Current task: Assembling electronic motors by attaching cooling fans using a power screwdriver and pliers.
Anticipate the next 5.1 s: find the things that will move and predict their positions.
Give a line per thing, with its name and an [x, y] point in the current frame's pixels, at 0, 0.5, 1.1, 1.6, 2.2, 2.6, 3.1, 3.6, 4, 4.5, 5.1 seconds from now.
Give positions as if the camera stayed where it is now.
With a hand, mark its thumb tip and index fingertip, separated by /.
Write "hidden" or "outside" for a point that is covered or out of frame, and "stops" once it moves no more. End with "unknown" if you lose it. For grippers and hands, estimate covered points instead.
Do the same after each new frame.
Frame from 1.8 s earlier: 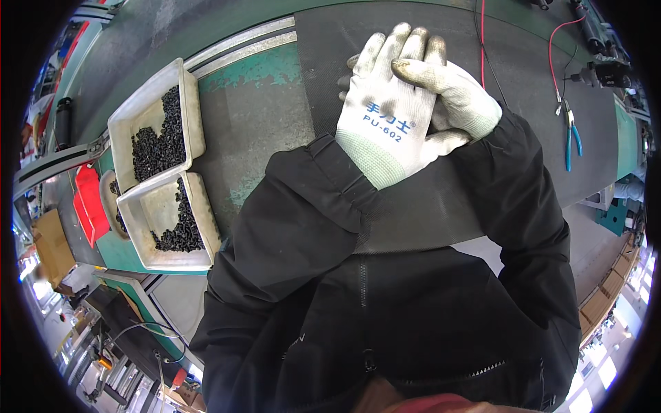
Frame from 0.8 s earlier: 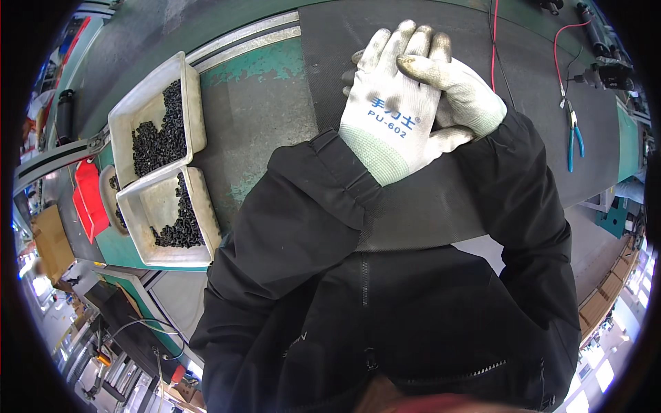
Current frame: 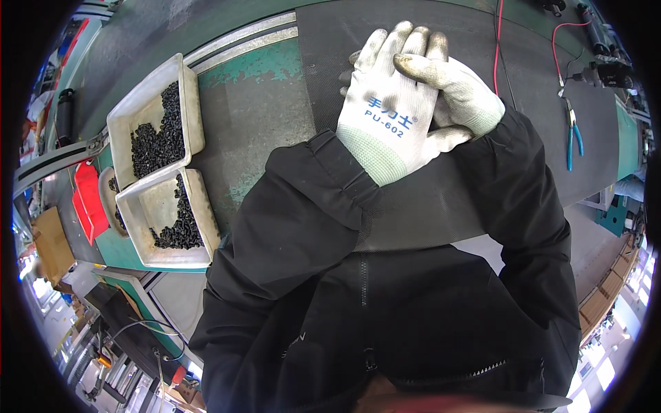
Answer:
left hand: [466, 132]/[439, 38] [465, 131]/[440, 38] [465, 133]/[439, 41] [462, 127]/[443, 43] [468, 130]/[442, 38] [468, 134]/[442, 37] [466, 136]/[441, 43] [443, 233]/[412, 175] [108, 260]/[108, 261] [120, 234]/[111, 240] [121, 234]/[111, 240]
right hand: [408, 56]/[375, 58] [409, 55]/[374, 57] [409, 55]/[374, 58] [410, 54]/[370, 57] [417, 50]/[382, 52] [431, 55]/[385, 54] [418, 56]/[376, 59] [453, 75]/[373, 76] outside/[125, 10] [78, 119]/[80, 123] [71, 129]/[75, 131]

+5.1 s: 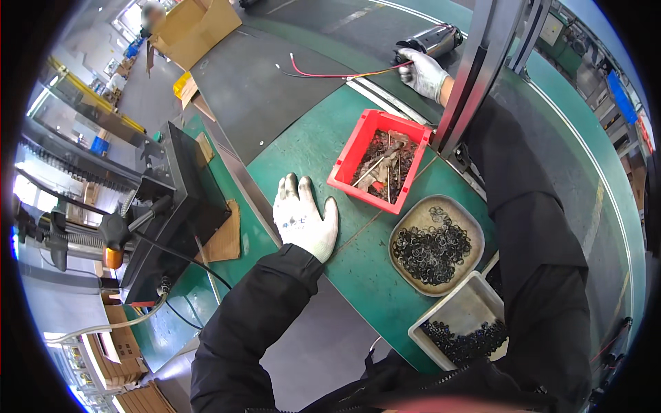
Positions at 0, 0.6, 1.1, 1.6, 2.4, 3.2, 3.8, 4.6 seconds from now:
grey cylindrical motor with black fan and wires: [431, 43] [533, 105] [598, 306] [571, 363] [559, 370] stops
left hand: [324, 203]/[302, 181] [320, 194]/[295, 175] [308, 183]/[289, 169] outside [499, 224]/[501, 212] [543, 401]/[548, 396] outside/[532, 409] [533, 396]/[525, 402]
right hand: [397, 53]/[395, 59] [567, 111]/[563, 127] [601, 333]/[594, 342] [548, 394]/[539, 397] unknown

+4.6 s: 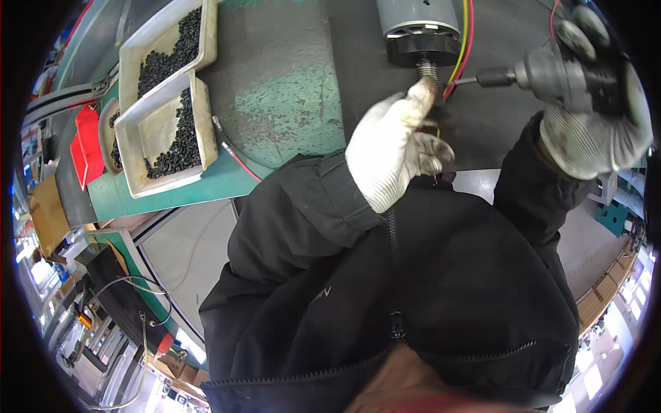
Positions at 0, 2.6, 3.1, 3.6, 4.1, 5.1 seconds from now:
pneumatic power screwdriver: [566, 78] [570, 80] [565, 84] [570, 101] [606, 121] [569, 89]
left hand: [421, 75]/[445, 99] [179, 103]/[174, 101] [183, 104]/[173, 106] [128, 115]/[147, 128] [359, 112]/[400, 82] [425, 82]/[460, 121]

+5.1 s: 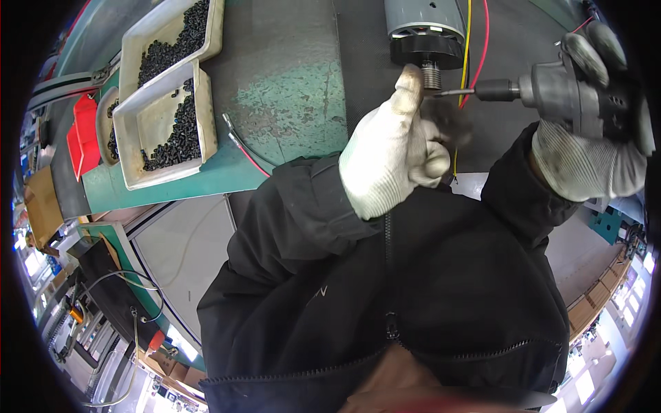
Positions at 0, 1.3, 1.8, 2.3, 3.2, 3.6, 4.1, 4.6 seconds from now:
grey cylindrical motor with black fan and wires: [424, 26] [424, 26] [424, 26] [424, 26] [424, 26] [424, 26] [424, 26] outside
pneumatic power screwdriver: [571, 95] hidden [598, 108] hidden hidden hidden hidden hidden
blue-handled pliers: hidden hidden hidden hidden hidden [534, 63] [518, 59] outside
left hand: [431, 82]/[464, 122] [411, 135]/[410, 131] [115, 106]/[107, 111] [107, 114]/[103, 113] [94, 122]/[89, 117] outside outside outside

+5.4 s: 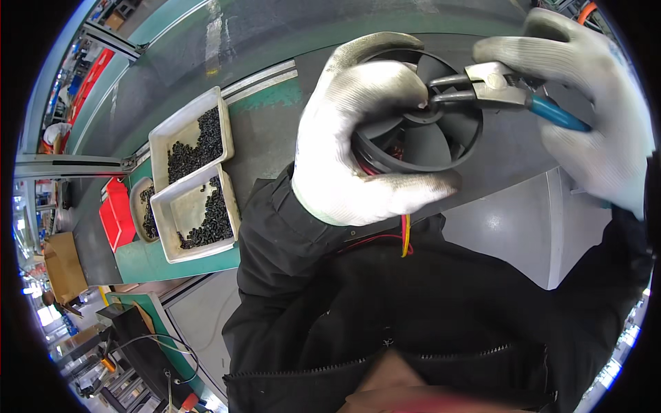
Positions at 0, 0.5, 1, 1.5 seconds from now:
grey cylindrical motor with black fan and wires: [423, 122] [424, 177] [417, 47] outside
blue-handled pliers: [516, 93] [470, 70] [443, 101] [443, 101]
left hand: [432, 186]/[408, 76] [432, 262]/[425, 150] [427, 56]/[363, 1] [401, 138]/[383, 115]
right hand: [549, 113]/[493, 76] [457, 77]/[441, 44] [404, 124]/[405, 84] outside

